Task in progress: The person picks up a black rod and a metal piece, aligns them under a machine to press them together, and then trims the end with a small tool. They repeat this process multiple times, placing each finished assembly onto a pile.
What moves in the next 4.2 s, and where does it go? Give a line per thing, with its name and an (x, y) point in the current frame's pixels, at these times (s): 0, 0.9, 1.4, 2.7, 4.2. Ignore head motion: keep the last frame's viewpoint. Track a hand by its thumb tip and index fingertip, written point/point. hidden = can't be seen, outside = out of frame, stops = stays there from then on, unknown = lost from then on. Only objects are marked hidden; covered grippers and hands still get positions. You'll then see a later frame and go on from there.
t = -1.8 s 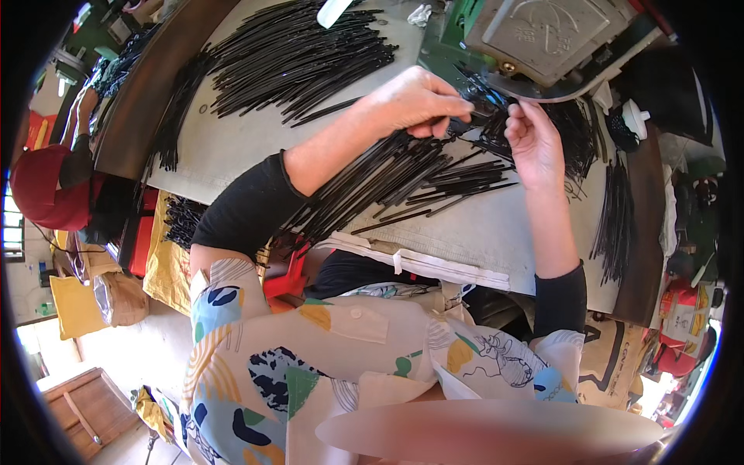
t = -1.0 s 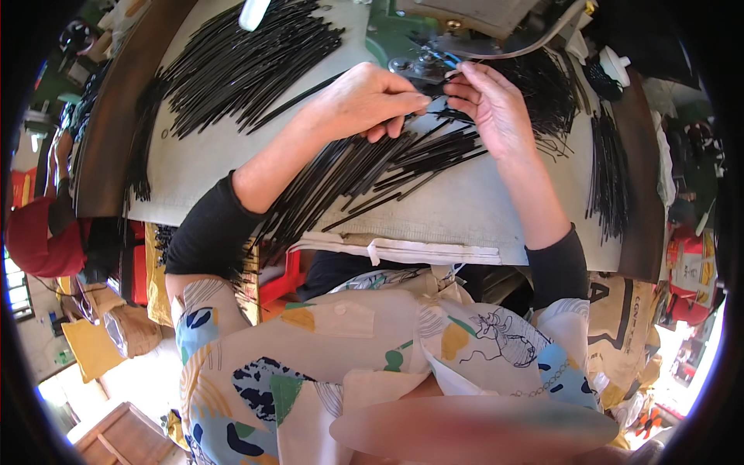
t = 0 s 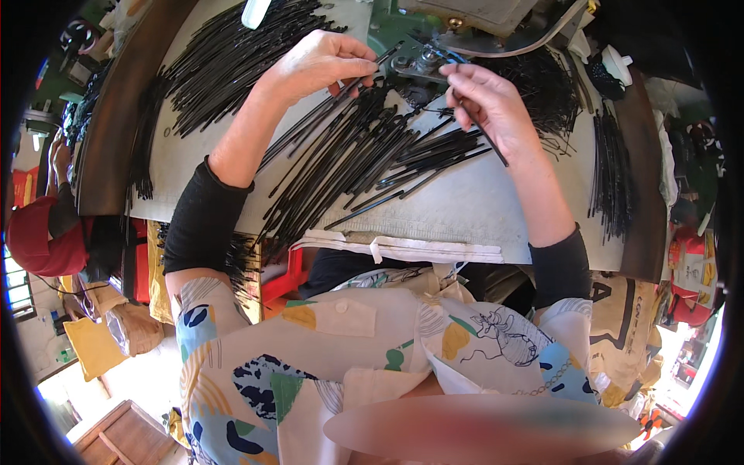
short black rod with wire: (482, 131) (477, 147) (480, 149) (481, 150) (460, 69)
long black hinged rib: (323, 107) (359, 106) (361, 106) (348, 98) (359, 101)
left hand: (375, 65)/(375, 64) (402, 69)/(405, 73) (402, 71)/(406, 72) (395, 66)/(400, 79) (422, 82)/(412, 90)
right hand: (457, 76)/(443, 74) (439, 100)/(430, 93) (442, 104)/(431, 97) (443, 103)/(427, 97) (478, 72)/(465, 72)

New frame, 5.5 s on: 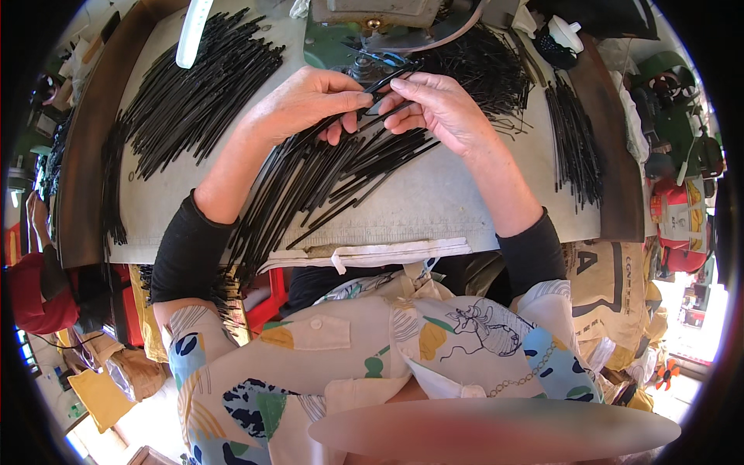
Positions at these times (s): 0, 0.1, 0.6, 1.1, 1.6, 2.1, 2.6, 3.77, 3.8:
short black rod with wire: (392, 79) (390, 80) (385, 79) (383, 150) (410, 174) stops
long black hinged rib: (320, 126) (318, 128) (312, 142) (324, 135) (317, 117) (319, 121) (319, 135) (274, 139) (274, 139)
left hand: (369, 97)/(362, 114) (369, 99)/(362, 114) (377, 102)/(363, 119) (374, 118)/(358, 130) (355, 107)/(350, 114) (355, 108)/(348, 110) (355, 126)/(346, 129) (389, 112)/(388, 121) (389, 110)/(387, 120)
right hand: (400, 78)/(386, 92) (397, 80)/(384, 93) (394, 83)/(381, 97) (379, 103)/(366, 106) (477, 82)/(469, 72) (496, 98)/(487, 93) (482, 85)/(479, 71) (521, 58)/(529, 51) (521, 60)/(531, 54)

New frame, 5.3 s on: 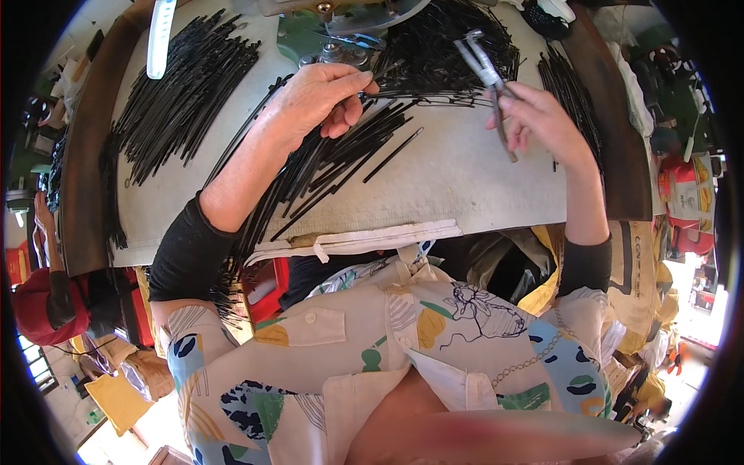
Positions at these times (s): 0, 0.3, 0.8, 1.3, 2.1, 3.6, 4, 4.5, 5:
large metal pincers: (493, 88) (446, 101) (439, 102) (441, 106) (453, 113) (540, 45) (530, 40) (498, 27) (498, 27)
small blue-handled pliers: (360, 41) (360, 41) (360, 41) (360, 41) (360, 41) (360, 41) (360, 41) (365, 41) (416, 72)
second short black rod with wire: hidden hidden hidden hidden hidden (337, 100) (341, 92) (340, 91) (346, 87)
left hand: (368, 76)/(373, 96) (371, 73)/(374, 93) (368, 77)/(375, 96) (370, 77)/(372, 99) (360, 75)/(366, 98) (348, 74)/(357, 81) (349, 78)/(358, 81) (345, 79)/(362, 70) (347, 83)/(364, 70)
right hand: (505, 102)/(490, 99) (467, 126)/(458, 125) (461, 121)/(463, 131) (456, 131)/(463, 116) (447, 142)/(457, 147) (538, 36)/(537, 44) (460, 24)/(463, 14) (383, 46)/(380, 45) (418, 67)/(402, 59)

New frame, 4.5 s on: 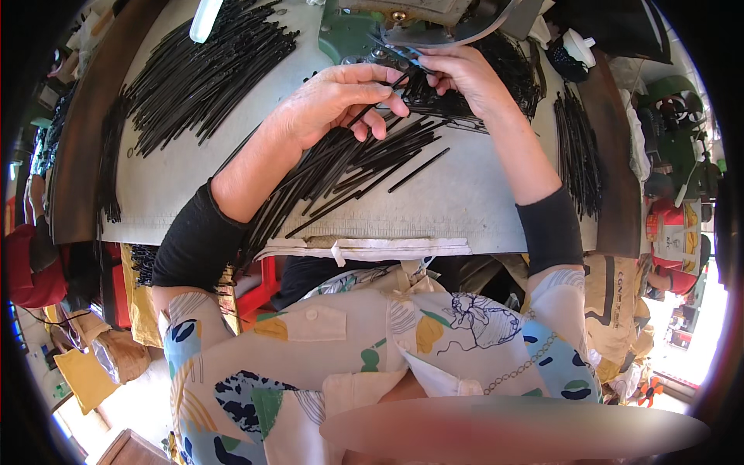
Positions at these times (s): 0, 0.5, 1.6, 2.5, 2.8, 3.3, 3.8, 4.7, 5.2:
small blue-handled pliers: (409, 55) (458, 96) (437, 101) (443, 95) (438, 98) (439, 102) (438, 96) (392, 53) (362, 30)
second short black rod with wire: (378, 99) (384, 96) (386, 93) (391, 91) (392, 89) (390, 88) (390, 87) (379, 86) (405, 83)
left hand: (388, 89)/(401, 82) (389, 93)/(402, 82) (393, 92)/(403, 79) (395, 92)/(407, 85) (396, 92)/(408, 87) (392, 89)/(404, 86) (392, 88)/(404, 85) (390, 78)/(393, 91) (404, 98)/(396, 105)
right hand: (421, 62)/(417, 60) (456, 90)/(439, 79) (434, 94)/(421, 92) (437, 88)/(425, 84) (433, 90)/(416, 88) (432, 94)/(414, 101) (427, 95)/(421, 97) (409, 32)/(402, 20) (427, 85)/(411, 79)

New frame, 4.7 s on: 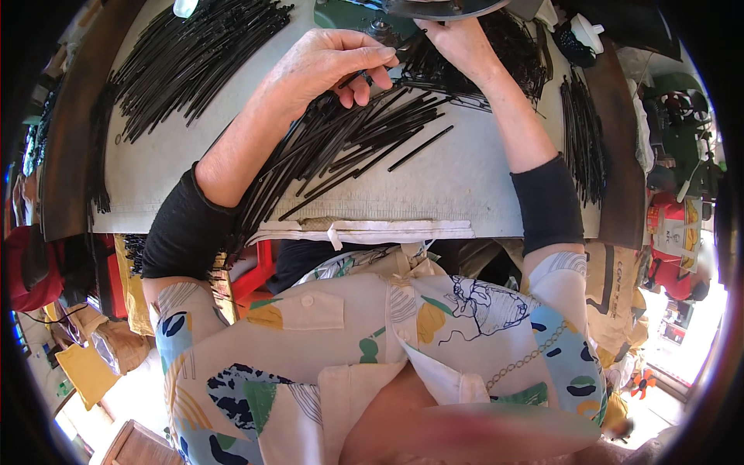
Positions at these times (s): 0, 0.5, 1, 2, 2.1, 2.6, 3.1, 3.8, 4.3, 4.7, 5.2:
long black hinged rib: (231, 126) (231, 126) (294, 146) (298, 105) (299, 106) (291, 96) (286, 99) (287, 80) (294, 65) (296, 58) (294, 57)
small blue-handled pliers: (393, 25) outside stops
second short black rod with wire: (378, 60) (406, 57) (434, 86) (399, 83) (400, 84) (421, 81) (430, 52) (429, 47) (432, 28) (426, 25) (421, 26)
left hand: (390, 52)/(392, 66) (406, 73)/(396, 81) (374, 87)/(367, 84) (371, 51)/(376, 50) (368, 53)/(374, 49) (354, 43)/(367, 42) (361, 41)/(347, 53) (353, 7)/(354, 16) outside outside outside
right hand: (411, 7)/outside (430, 60)/(413, 53) (445, 54)/(431, 55) (404, 71)/(390, 72) (405, 72)/(392, 71) (417, 73)/(397, 66) (428, 59)/(414, 57) (427, 47)/(411, 47) (428, 29)/(410, 28) (426, 25)/(410, 22) (425, 26)/(406, 21)

